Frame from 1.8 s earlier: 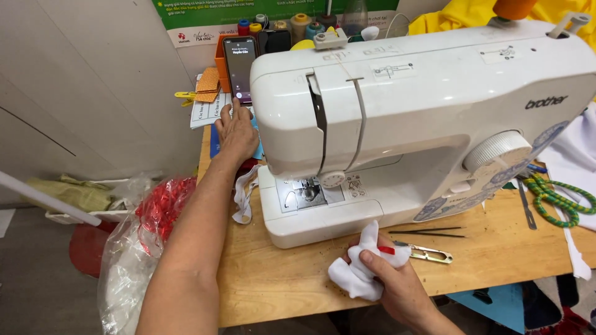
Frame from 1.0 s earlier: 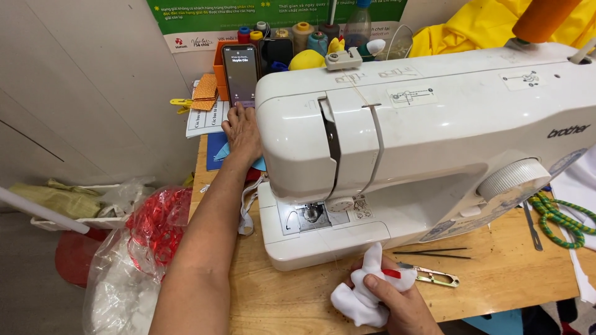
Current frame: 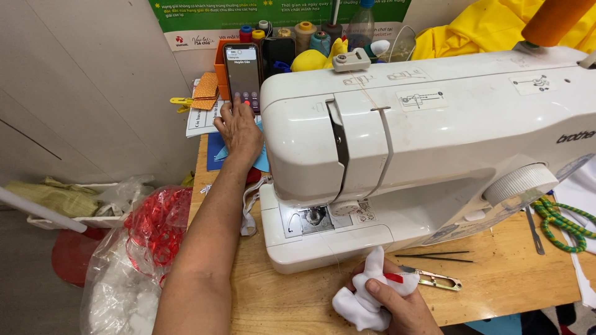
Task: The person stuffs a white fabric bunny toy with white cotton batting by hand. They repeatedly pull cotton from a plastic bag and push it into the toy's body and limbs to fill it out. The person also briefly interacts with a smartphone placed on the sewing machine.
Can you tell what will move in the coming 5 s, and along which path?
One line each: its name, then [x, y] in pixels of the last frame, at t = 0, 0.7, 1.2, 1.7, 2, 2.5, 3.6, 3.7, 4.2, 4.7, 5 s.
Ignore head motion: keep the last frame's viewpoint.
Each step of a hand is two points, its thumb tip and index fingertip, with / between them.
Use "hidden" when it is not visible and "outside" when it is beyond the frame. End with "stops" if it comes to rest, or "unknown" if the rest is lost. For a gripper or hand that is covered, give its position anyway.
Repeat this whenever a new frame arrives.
white fabric bunny toy with red ribbon: [371, 291] [371, 290] [370, 296] [361, 309] [369, 284] [397, 305] [373, 320] [369, 307] [355, 298] stops
left hand: [251, 132]/[250, 114] [231, 127]/[241, 120] [227, 124]/[231, 114] [218, 208]/[220, 193] outside outside [231, 169]/[241, 158] [231, 155]/[243, 145] [250, 136]/[256, 129] [254, 132]/[258, 129] [256, 133]/[265, 128]
right hand: [371, 282]/[364, 274] [371, 282]/[364, 271] [369, 297]/[364, 273] [370, 307]/[342, 273] [385, 272]/[357, 250] [406, 307]/[407, 277] [383, 309]/[363, 295] [377, 293]/[362, 285] [355, 285]/[348, 283] [354, 282]/[357, 286] [355, 282]/[357, 283]

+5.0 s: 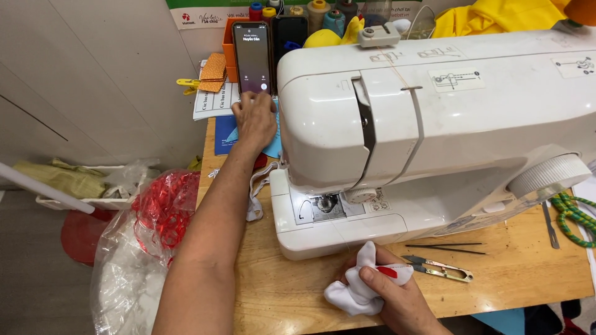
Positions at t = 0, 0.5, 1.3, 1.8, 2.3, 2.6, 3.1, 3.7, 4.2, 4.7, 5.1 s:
white fabric bunny toy with red ribbon: [361, 283] [359, 283] [356, 291] [361, 319] [361, 334] outside [368, 326] [368, 327] [380, 322] [394, 314] [379, 321]
left hand: [263, 116]/[272, 111] [255, 111]/[260, 107] [221, 93]/[221, 81] outside outside outside/[318, 325] outside/[328, 310] [338, 331]/[354, 305] [364, 320]/[356, 310] [374, 319]/[379, 318] [364, 317]/[358, 313]
right hand: [363, 270]/[364, 271] [360, 271]/[358, 267] [357, 292]/[354, 268] [370, 287]/[342, 290] [369, 318]/[347, 300] outside/[348, 306] [365, 322]/[363, 303] [360, 330]/[358, 311] [383, 325]/[381, 316] [394, 310]/[389, 308] [385, 330]/[384, 320]

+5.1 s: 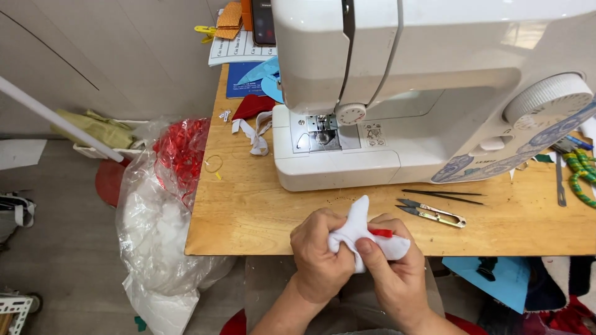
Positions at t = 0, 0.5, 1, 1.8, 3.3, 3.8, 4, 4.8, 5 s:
white fabric bunny toy with red ribbon: [359, 235] [359, 238] [368, 237] [371, 229] [383, 220] [379, 229] [381, 217] [388, 219] [388, 221]
left hand: [346, 232]/[340, 227] [341, 233]/[341, 229] [348, 235]/[363, 210] [354, 237]/[348, 211] [367, 226]/[374, 220] [377, 257]/[385, 221] [378, 227]/[384, 227] [383, 247]/[384, 224] [376, 236]/[379, 230]
right hand: [364, 243]/[365, 237] [364, 247]/[360, 234] [374, 232]/[371, 227] [392, 218]/[384, 218] [396, 228]/[394, 206] [390, 239]/[378, 217] [397, 223]/[384, 203] [396, 226]/[384, 220] [394, 229]/[390, 215]

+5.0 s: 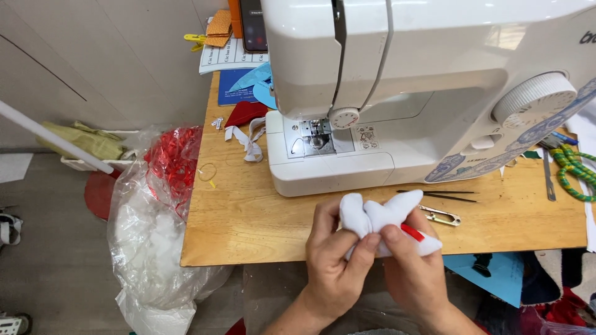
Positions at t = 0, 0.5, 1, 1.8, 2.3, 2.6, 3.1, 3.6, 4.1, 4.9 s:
white fabric bunny toy with red ribbon: [384, 221] [400, 227] [396, 225] [402, 228] [402, 225] [400, 226] [395, 220] [408, 220] [405, 227] [395, 224]
left hand: [373, 236]/[376, 230] [390, 253]/[397, 235] [385, 243]/[387, 237] [388, 253]/[401, 223] [391, 249]/[389, 235] [400, 255]/[399, 235] [386, 243]/[394, 216] [398, 247]/[391, 231] [396, 252]/[396, 214] [384, 246]/[395, 231]
right hand: [389, 228]/[385, 215] [426, 215]/[390, 198] [421, 211]/[393, 194] [417, 217]/[384, 206] [427, 218]/[399, 193] [422, 205]/[383, 196] [394, 224]/[375, 205] [431, 224]/[411, 187] [417, 219]/[388, 201] [413, 211]/[385, 185]

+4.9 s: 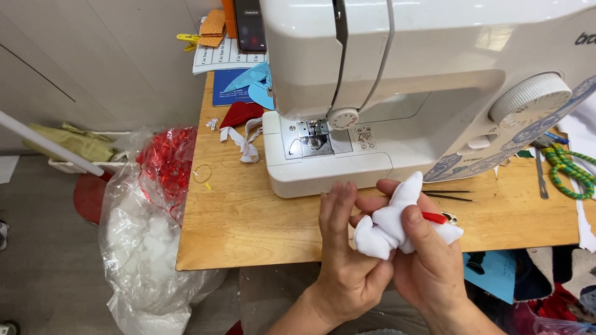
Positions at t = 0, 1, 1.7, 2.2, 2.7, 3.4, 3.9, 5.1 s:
white fabric bunny toy with red ribbon: [395, 224] [394, 245] [386, 240] [383, 242] [374, 231] [371, 239] [381, 217] [374, 210]
left hand: [385, 246]/[395, 232] [390, 257]/[400, 230] [384, 273]/[391, 220] [381, 257]/[380, 236] [371, 263]/[386, 236] [374, 255]/[384, 222] [381, 244]/[380, 227] [368, 252]/[359, 256]
right hand: [413, 212]/[384, 185] [408, 235]/[377, 207] [405, 231]/[378, 196] [369, 240]/[359, 232] [394, 202]/[364, 186] [375, 227]/[350, 215] [387, 223]/[376, 181] [398, 199]/[382, 176]

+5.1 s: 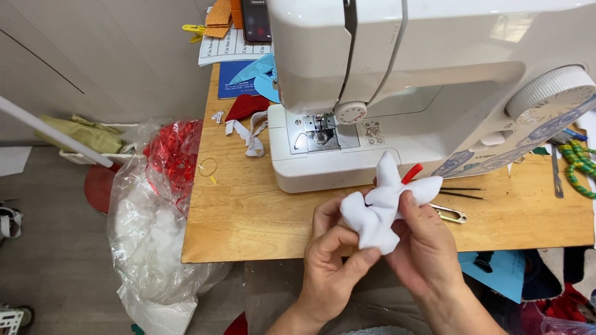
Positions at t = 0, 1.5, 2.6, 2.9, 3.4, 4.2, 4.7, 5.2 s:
white fabric bunny toy with red ribbon: [382, 207] [356, 229] [349, 238] [353, 226] [358, 221] [354, 221] [360, 206] [365, 213]
clump of white cotton batting: hidden hidden hidden hidden hidden [113, 252] [346, 269] [346, 269]
left hand: [375, 249]/[366, 254] [322, 210]/[315, 192] [351, 255]/[346, 238] [127, 227]/[126, 224] [189, 241]/[185, 237] [85, 251]/[50, 231] [342, 256]/[353, 246] [351, 251]/[340, 240]
right hand: [407, 196]/[390, 172] [363, 222]/[356, 207] [363, 246]/[359, 242] [367, 240]/[361, 235] [375, 233]/[369, 231] [364, 231]/[365, 228] [365, 230]/[367, 230] [368, 245]/[361, 239]

